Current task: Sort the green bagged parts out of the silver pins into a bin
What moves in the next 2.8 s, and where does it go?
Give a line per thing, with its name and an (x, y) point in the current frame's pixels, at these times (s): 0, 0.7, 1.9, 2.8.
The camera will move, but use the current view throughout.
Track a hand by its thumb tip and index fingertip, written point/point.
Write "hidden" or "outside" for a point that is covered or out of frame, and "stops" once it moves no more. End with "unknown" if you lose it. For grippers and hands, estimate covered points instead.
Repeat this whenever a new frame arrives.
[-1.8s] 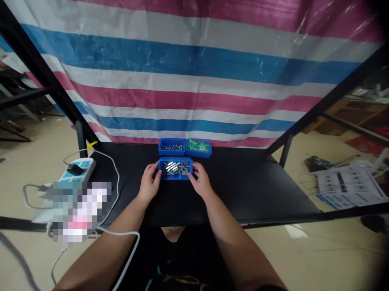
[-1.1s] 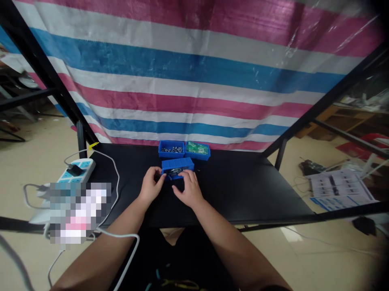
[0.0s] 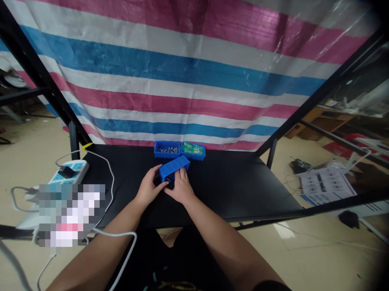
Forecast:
blue plastic bin: (174, 167) (174, 167) (167, 161) (158, 156)
left hand: (167, 181)/(162, 165) (167, 181)/(162, 165) (161, 175)/(153, 163) (156, 171)/(144, 160)

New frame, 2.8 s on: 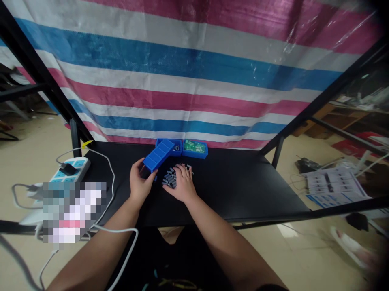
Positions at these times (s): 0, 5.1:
blue plastic bin: (159, 154) (135, 144)
left hand: (156, 170)/(144, 159) (167, 152)/(162, 150)

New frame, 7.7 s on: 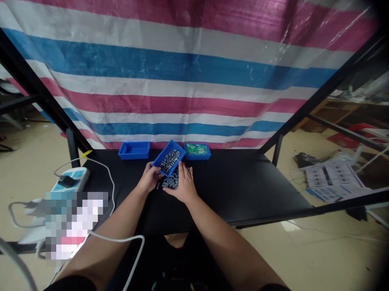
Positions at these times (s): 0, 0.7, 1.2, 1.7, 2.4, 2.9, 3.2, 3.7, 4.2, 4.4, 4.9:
left hand: (161, 168)/(156, 163) (163, 170)/(158, 162) (165, 171)/(158, 160) (166, 172)/(159, 157) (170, 178)/(165, 160) (170, 178)/(165, 160) (166, 178)/(163, 160) (161, 177)/(159, 160) (167, 180)/(165, 160) (169, 177)/(164, 159) (170, 178)/(166, 160)
right hand: (165, 188)/(181, 161) (165, 188)/(177, 162) (165, 188)/(175, 163) (165, 188)/(175, 164) (165, 188)/(178, 163) (165, 188)/(176, 164) (165, 188)/(174, 165) stops

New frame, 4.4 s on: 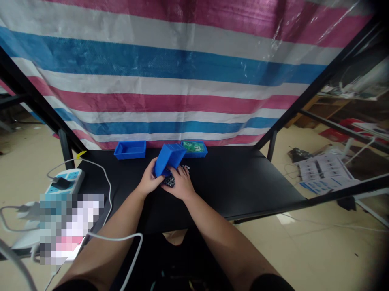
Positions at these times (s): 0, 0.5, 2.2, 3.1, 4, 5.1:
blue plastic bin: (131, 150) (131, 150) (131, 150) (131, 150) (131, 150) (143, 150)
blue plastic bin: (170, 159) (171, 160) hidden (160, 151) (165, 150) (172, 148)
right hand: (163, 186)/(168, 166) (164, 185)/(170, 166) (163, 185)/(168, 173) (163, 185)/(168, 174) (164, 185)/(170, 175) (183, 169)/(187, 163)

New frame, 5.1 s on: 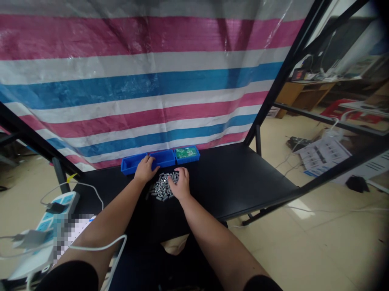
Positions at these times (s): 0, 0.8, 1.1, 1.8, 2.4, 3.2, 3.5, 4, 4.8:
left hand: (159, 166)/(156, 160) (156, 164)/(155, 163) (156, 163)/(155, 163) (158, 162)/(156, 163) (157, 164)/(156, 160) (160, 196)/(155, 181) (167, 206)/(158, 176) (170, 198)/(165, 173) (169, 190)/(166, 176)
right hand: (171, 177)/(174, 170) (177, 167)/(181, 155) (179, 164)/(182, 154) (179, 164)/(182, 155) (180, 164)/(182, 155) (181, 163)/(181, 162) (165, 183)/(166, 171) (162, 193)/(161, 174) (165, 183)/(163, 177)

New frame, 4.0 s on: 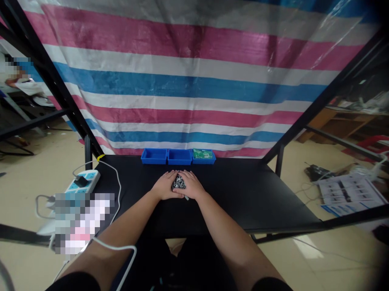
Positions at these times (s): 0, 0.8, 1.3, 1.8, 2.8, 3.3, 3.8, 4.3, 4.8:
left hand: (181, 197)/(180, 172) (182, 190)/(180, 175) (181, 192)/(180, 172) (181, 199)/(180, 172) (181, 191)/(180, 174) (181, 198)/(181, 175) (181, 192)/(180, 175) (179, 190)/(180, 176) (178, 188)/(179, 175)
right hand: (174, 191)/(176, 172) (178, 181)/(178, 175) (178, 181)/(179, 173) (176, 195)/(178, 171) (177, 195)/(178, 176) (177, 191)/(178, 178) (181, 182)/(183, 172) (202, 165)/(208, 159) (204, 166)/(210, 164)

